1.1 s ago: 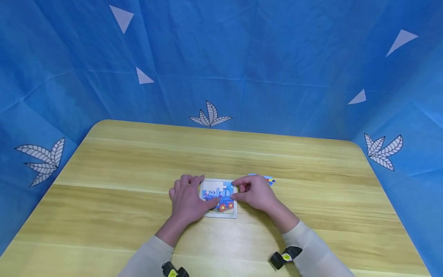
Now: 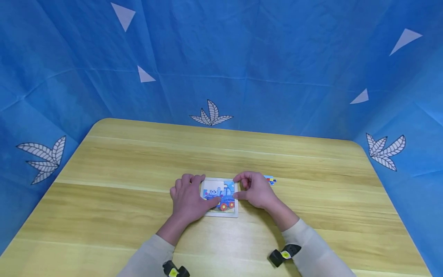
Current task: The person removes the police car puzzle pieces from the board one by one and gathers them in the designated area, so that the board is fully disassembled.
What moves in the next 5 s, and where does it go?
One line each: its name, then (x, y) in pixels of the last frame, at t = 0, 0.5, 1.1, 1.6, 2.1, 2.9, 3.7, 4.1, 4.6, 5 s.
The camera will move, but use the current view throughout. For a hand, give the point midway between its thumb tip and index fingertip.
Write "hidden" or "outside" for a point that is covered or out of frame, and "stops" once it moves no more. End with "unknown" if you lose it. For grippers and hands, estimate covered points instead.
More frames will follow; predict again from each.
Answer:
light blue sky corner puzzle piece: (229, 185) (229, 185) (228, 188) (229, 188) (247, 182) (284, 180) stops
right hand: (235, 189) (234, 189) (233, 190) (235, 189) (251, 184) (287, 181) (284, 181) (286, 183) (282, 181) (261, 182)

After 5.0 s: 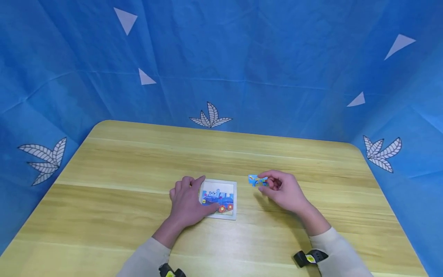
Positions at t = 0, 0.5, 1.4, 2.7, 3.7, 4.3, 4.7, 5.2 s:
right hand: (260, 183) (232, 184) (214, 193) (214, 195) (212, 195) (210, 197) stops

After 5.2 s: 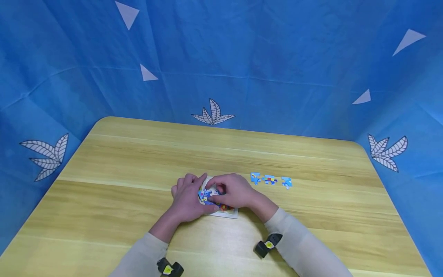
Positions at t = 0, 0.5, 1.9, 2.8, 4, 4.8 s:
blue car hood puzzle piece: (204, 195) (205, 195) (248, 192) (257, 194) hidden hidden
right hand: (210, 194) (211, 194) (252, 193) (261, 195) (225, 192) (223, 195)

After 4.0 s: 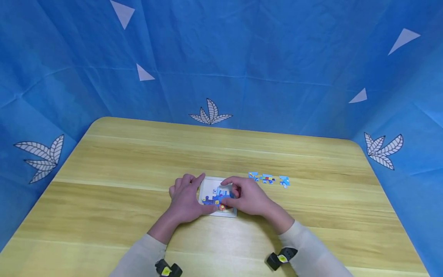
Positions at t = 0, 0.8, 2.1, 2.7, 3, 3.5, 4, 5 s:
blue car eye puzzle piece: (218, 194) (219, 194) (218, 194) (218, 193) (217, 193) (218, 192) (218, 193) (262, 193)
right hand: (223, 192) (221, 194) (223, 193) (223, 192) (220, 193) (221, 194) (222, 193) (267, 194)

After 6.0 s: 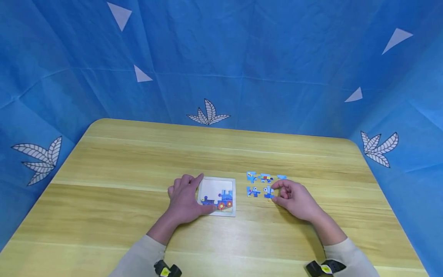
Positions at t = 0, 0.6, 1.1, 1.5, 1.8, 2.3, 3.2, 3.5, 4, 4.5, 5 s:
right hand: (273, 193) (251, 194) (236, 197) (231, 197) (231, 197) (231, 197) (232, 198) (231, 197) stops

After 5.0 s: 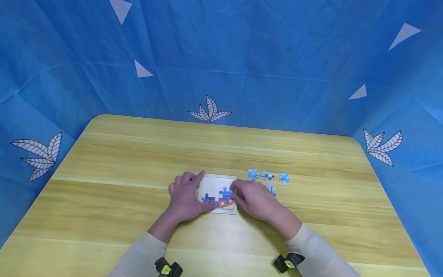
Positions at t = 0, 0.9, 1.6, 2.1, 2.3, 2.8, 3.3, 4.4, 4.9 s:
blue car rear puzzle piece: (227, 192) (227, 196) (227, 195) (246, 192) (261, 192) (284, 194) (288, 192) hidden (286, 194)
right hand: (232, 192) (233, 196) (235, 197) (253, 196) (266, 196) (290, 196) (294, 195) (269, 193) (230, 191)

